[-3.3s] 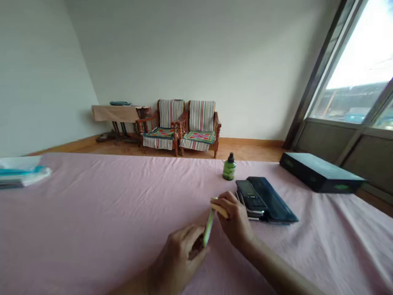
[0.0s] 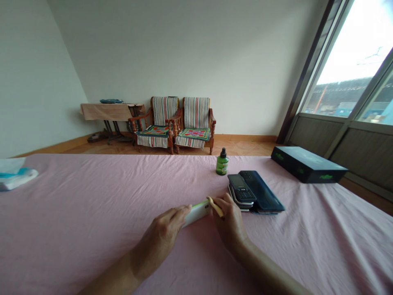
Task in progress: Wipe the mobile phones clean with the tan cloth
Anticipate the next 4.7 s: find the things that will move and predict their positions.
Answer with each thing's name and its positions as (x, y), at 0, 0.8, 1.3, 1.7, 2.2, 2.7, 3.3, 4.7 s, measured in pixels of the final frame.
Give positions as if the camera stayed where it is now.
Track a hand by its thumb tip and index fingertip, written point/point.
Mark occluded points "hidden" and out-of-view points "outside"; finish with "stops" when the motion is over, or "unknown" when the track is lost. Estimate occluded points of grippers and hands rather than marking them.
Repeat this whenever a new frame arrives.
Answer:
white and green mobile phone: (195, 214) (194, 215) (192, 212) (191, 211) (189, 218) (194, 217) (191, 221) (196, 223)
folded tan cloth: (216, 207) (216, 211) (215, 213) (216, 213) (215, 213) (218, 207) (199, 234) (209, 217)
left hand: (183, 220)/(195, 209) (182, 220)/(195, 210) (181, 227)/(190, 203) (181, 225)/(192, 203) (178, 235)/(196, 214) (189, 228)/(199, 219) (189, 229)/(190, 238) (193, 241)/(199, 237)
right hand: (214, 205)/(209, 212) (215, 210)/(212, 220) (214, 213)/(210, 220) (213, 213)/(210, 221) (213, 215)/(211, 223) (211, 204)/(211, 218) (198, 229)/(187, 233) (208, 213)/(197, 206)

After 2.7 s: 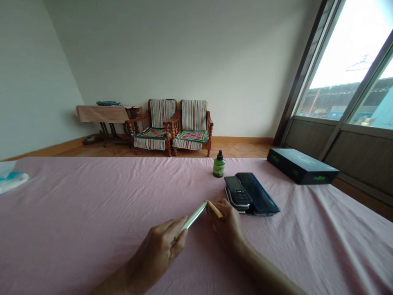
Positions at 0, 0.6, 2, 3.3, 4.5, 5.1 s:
folded tan cloth: (215, 210) (196, 237) (206, 220) (208, 241) (222, 227) (209, 239)
left hand: (186, 231)/(196, 222) (186, 232)/(187, 241) (189, 245)/(196, 240) (199, 256)/(197, 206) (185, 224)/(192, 216) (191, 228)/(198, 220)
right hand: (208, 206)/(209, 220) (195, 232)/(184, 236) (205, 216)/(194, 208) (199, 240)/(192, 238) (216, 223)/(206, 211) (209, 234)/(198, 212)

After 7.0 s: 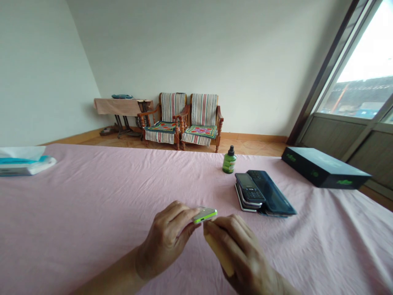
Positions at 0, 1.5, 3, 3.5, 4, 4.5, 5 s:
white and green mobile phone: (203, 215) (205, 215) (206, 226) (204, 220) (204, 218) (205, 223) (201, 216)
folded tan cloth: (219, 252) (217, 251) (235, 229) (232, 230) stops
left hand: (199, 221)/(205, 212) (199, 224)/(206, 217) (201, 237)/(206, 236) (196, 230)/(202, 225) (195, 227)/(202, 222) (197, 231)/(205, 229) (195, 224)/(204, 225)
right hand: (216, 240)/(203, 229) (215, 241)/(202, 232) (231, 224)/(220, 215) (227, 224)/(217, 218) (226, 226)/(216, 219) (226, 228)/(214, 220) (226, 227)/(215, 223)

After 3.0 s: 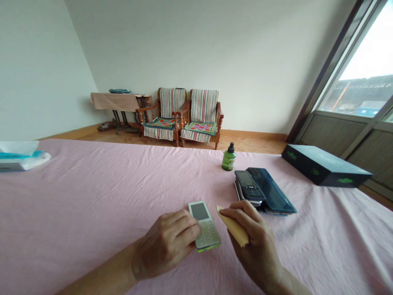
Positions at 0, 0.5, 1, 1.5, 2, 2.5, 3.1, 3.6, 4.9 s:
white and green mobile phone: (204, 225) (202, 219) (202, 217) (203, 222) (200, 215) (199, 214) (197, 214) (196, 215) (195, 211)
folded tan cloth: (234, 228) (231, 229) (231, 230) (230, 230) (230, 230) (228, 231) (213, 235) (207, 212) (200, 239)
left hand: (199, 236)/(204, 235) (194, 229)/(200, 224) (192, 226)/(200, 221) (195, 231)/(203, 228) (193, 223)/(203, 223) (194, 227)/(200, 224) (198, 240)/(199, 235) (198, 240)/(196, 233) (191, 236)/(196, 197)
right hand: (230, 222)/(219, 214) (226, 223)/(215, 217) (225, 224)/(214, 218) (224, 227)/(213, 219) (225, 226)/(213, 222) (225, 227)/(212, 221) (212, 231)/(200, 232) (206, 210)/(202, 215) (196, 231)/(188, 242)

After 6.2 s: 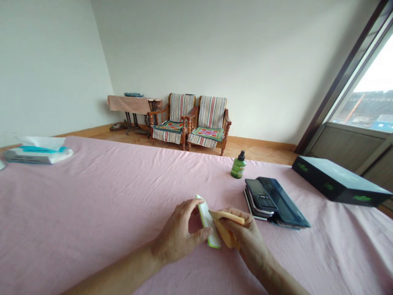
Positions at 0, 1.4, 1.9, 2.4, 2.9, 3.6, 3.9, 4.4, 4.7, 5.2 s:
white and green mobile phone: (208, 222) (215, 227) (217, 231) (218, 231) (219, 229) (220, 235) (219, 239) (221, 233) stops
folded tan cloth: (225, 225) (224, 234) (220, 221) (217, 215) (222, 213) (218, 214) (223, 229) (220, 214) (224, 226) (223, 234)
left hand: (212, 231)/(206, 203) (214, 257)/(217, 244) (216, 260)/(217, 244) (215, 260)/(216, 243) (216, 258)/(217, 244) (219, 261)/(215, 248) (222, 267)/(216, 253) (221, 265)/(217, 249) stops
right hand: (217, 218)/(215, 224) (226, 231)/(215, 235) (221, 218)/(211, 220) (218, 215)/(211, 217) (224, 212)/(215, 212) (225, 214)/(212, 215) (221, 230)/(213, 233) (225, 213)/(212, 214) (226, 225)/(213, 222) (223, 232)/(212, 233)

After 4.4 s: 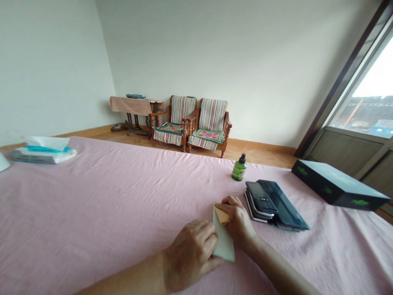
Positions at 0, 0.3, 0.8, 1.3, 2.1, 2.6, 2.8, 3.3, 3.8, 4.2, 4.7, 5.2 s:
folded tan cloth: (222, 216) (226, 227) (225, 235) (229, 215) (225, 226) (227, 249) (234, 274) (224, 231) (231, 272) (233, 226) (243, 274) (244, 276)
left hand: (223, 265)/(219, 250) (222, 264)/(219, 249) (221, 264)/(220, 250) (222, 266)/(220, 249) (223, 263)/(220, 251) (221, 259)/(222, 229) (222, 260)/(222, 211) (221, 270)/(217, 198) (220, 263)/(226, 219) (224, 267)/(225, 217) (222, 269)/(225, 218) (217, 271)/(223, 218)
right hand: (227, 215)/(214, 215) (228, 227)/(215, 223) (225, 233)/(215, 234) (231, 215)/(222, 220) (227, 224)/(218, 228) (223, 243)/(212, 241) (230, 269)/(212, 253) (225, 229)/(208, 220) (226, 266)/(211, 264) (232, 223)/(222, 223) (232, 260)/(220, 259) (234, 268)/(223, 273)

